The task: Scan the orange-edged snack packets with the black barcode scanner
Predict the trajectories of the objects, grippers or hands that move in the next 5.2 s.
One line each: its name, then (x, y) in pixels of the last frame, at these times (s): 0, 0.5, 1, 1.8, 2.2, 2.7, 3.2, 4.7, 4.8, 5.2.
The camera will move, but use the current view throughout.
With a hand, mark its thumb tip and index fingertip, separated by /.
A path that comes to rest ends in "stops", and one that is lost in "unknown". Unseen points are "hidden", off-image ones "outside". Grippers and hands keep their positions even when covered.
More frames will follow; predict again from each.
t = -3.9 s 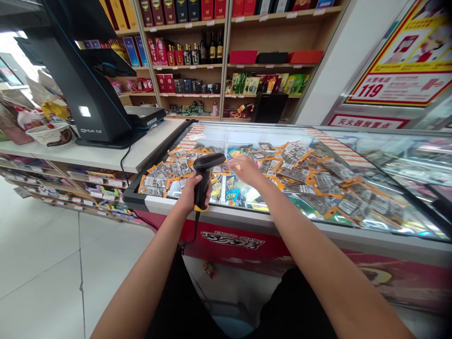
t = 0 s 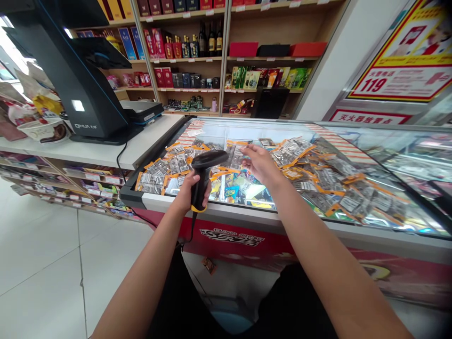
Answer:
black barcode scanner: (206, 171) (205, 170) (206, 172) (212, 176) (211, 176) (213, 176) (215, 179) (215, 178) (215, 178) (208, 174)
orange-edged snack packet: (238, 157) (221, 169) (221, 169) hidden hidden hidden hidden hidden hidden hidden
orange-edged snack packet: hidden (259, 165) (248, 155) (233, 156) hidden hidden hidden hidden hidden hidden
orange-edged snack packet: hidden hidden hidden (274, 160) (270, 158) (255, 144) (240, 149) (247, 148) (247, 148) (240, 147)
left hand: (201, 174)/(209, 175) (201, 174)/(207, 174) (202, 175)/(208, 176) (210, 180)/(214, 181) (210, 181)/(216, 181) (211, 182)/(214, 183) (213, 185)/(216, 188) (214, 184)/(213, 186) (214, 184)/(213, 186) (207, 179)/(211, 179)
right hand: (236, 147)/(241, 150) (251, 163)/(250, 159) (242, 154)/(251, 154) (231, 157)/(233, 159) (262, 164)/(268, 158) (252, 144)/(259, 146) (234, 152)/(244, 149) (240, 147)/(246, 145) (241, 147)/(247, 145) (238, 147)/(245, 147)

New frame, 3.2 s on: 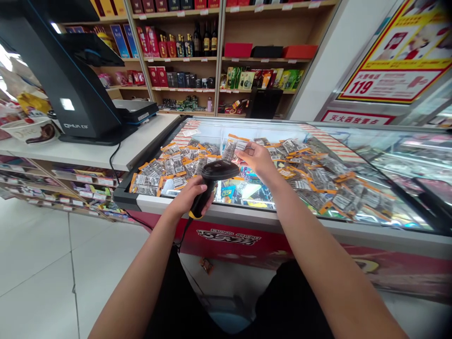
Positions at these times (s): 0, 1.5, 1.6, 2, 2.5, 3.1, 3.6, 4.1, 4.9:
black barcode scanner: (212, 180) (212, 179) (212, 178) (205, 175) (200, 171) (203, 173) (211, 178) (207, 175) (204, 173)
orange-edged snack packet: (236, 149) (242, 148) (242, 148) (236, 147) (233, 168) (233, 168) hidden hidden hidden
orange-edged snack packet: hidden hidden hidden hidden hidden (255, 158) (246, 147) (240, 146) (234, 170)
left hand: (210, 186)/(212, 188) (210, 185)/(210, 187) (210, 185)/(209, 186) (204, 180)/(207, 179) (201, 174)/(201, 176) (202, 177)/(205, 178) (208, 184)/(216, 184) (205, 181)/(210, 182) (203, 177)/(204, 178)
right hand: (230, 152)/(240, 149) (236, 147)/(242, 145) (237, 147)/(243, 145) (234, 147)/(240, 147) (238, 148)/(240, 143) (247, 164)/(253, 157) (246, 140)/(251, 136) (236, 138)/(243, 139) unknown

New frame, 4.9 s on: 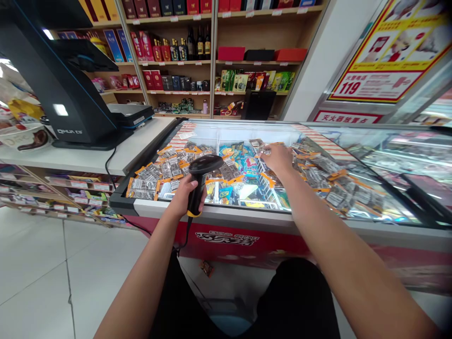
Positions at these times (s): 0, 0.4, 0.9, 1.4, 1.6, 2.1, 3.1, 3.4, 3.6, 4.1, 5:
black barcode scanner: (201, 175) (202, 176) (209, 180) (209, 179) (210, 180) (202, 176) (203, 176) (205, 177) (205, 176) (199, 174) (202, 177)
orange-edged snack packet: hidden (249, 150) (230, 148) (233, 148) (233, 149) (229, 170) hidden hidden hidden hidden hidden
orange-edged snack packet: hidden hidden hidden hidden hidden hidden (241, 157) (242, 150) (243, 144) (233, 158) (222, 193)
left hand: (200, 179)/(201, 180) (201, 182)/(204, 182) (207, 186)/(208, 186) (206, 187)/(209, 186) (207, 187)/(209, 186) (199, 182)/(205, 182) (201, 184)/(205, 182) (203, 184)/(206, 184) (202, 185)/(207, 184) (194, 182)/(205, 183) (199, 184)/(207, 182)

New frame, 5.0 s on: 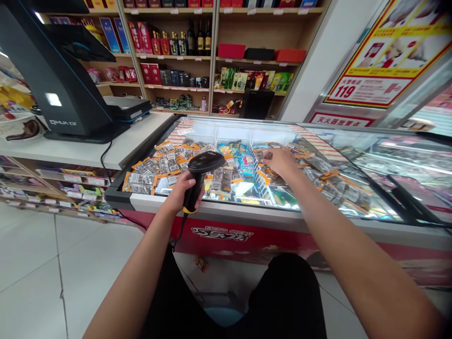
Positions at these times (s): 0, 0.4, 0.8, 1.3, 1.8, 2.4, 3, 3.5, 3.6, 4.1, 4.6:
orange-edged snack packet: (268, 156) (261, 144) (236, 143) (231, 150) (230, 166) hidden hidden hidden hidden hidden hidden
orange-edged snack packet: hidden hidden hidden hidden hidden (274, 153) (242, 144) (230, 155) hidden hidden hidden
orange-edged snack packet: hidden hidden hidden hidden hidden hidden hidden hidden hidden (261, 153) (251, 158)
right hand: (262, 160)/(264, 157) (262, 142)/(264, 143) (238, 138)/(244, 144) (234, 142)/(238, 146) (261, 156)/(269, 149) (270, 160)/(276, 152) (241, 141)/(249, 143) (224, 158)/(229, 152) (223, 160)/(230, 153) (255, 150)/(258, 151) (248, 160)/(254, 156)

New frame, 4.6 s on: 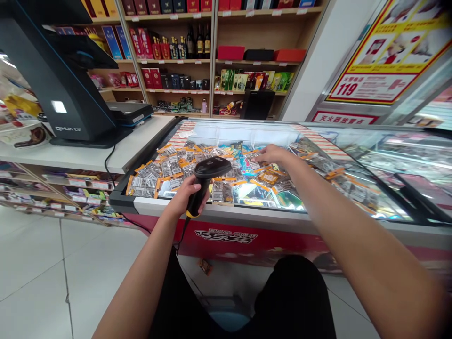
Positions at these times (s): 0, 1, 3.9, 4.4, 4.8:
black barcode scanner: (206, 177) (200, 173) (203, 176) (203, 173) (236, 179)
orange-edged snack packet: hidden hidden hidden (285, 157) (273, 161)
left hand: (203, 185)/(209, 183) (196, 180)/(207, 178) (198, 183)/(207, 184) (200, 181)/(213, 178) (235, 190)/(238, 188)
right hand: (250, 162)/(256, 157) (249, 150)/(254, 144) (271, 176)/(269, 173) (272, 165)/(281, 158) (269, 166)/(269, 158)

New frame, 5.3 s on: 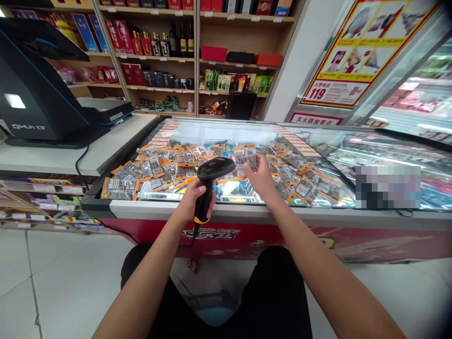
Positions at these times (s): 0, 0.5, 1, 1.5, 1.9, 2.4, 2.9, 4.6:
orange-edged snack packet: (245, 159) (230, 165) hidden hidden hidden hidden hidden hidden
orange-edged snack packet: hidden hidden hidden (256, 150) (245, 152) (229, 159) hidden hidden
left hand: (207, 185)/(214, 185) (205, 182)/(211, 185) (209, 185)/(210, 186) (214, 193)/(215, 192) (213, 191)/(215, 195) (212, 189)/(216, 190) (213, 190)/(215, 192) (210, 189)/(217, 191)
right hand: (245, 162)/(249, 153) (231, 159)/(237, 166) (251, 166)/(248, 160) (256, 147)/(262, 157) (246, 150)/(256, 159) (227, 157)/(231, 158) (273, 170)/(275, 171) (238, 143)/(239, 144)

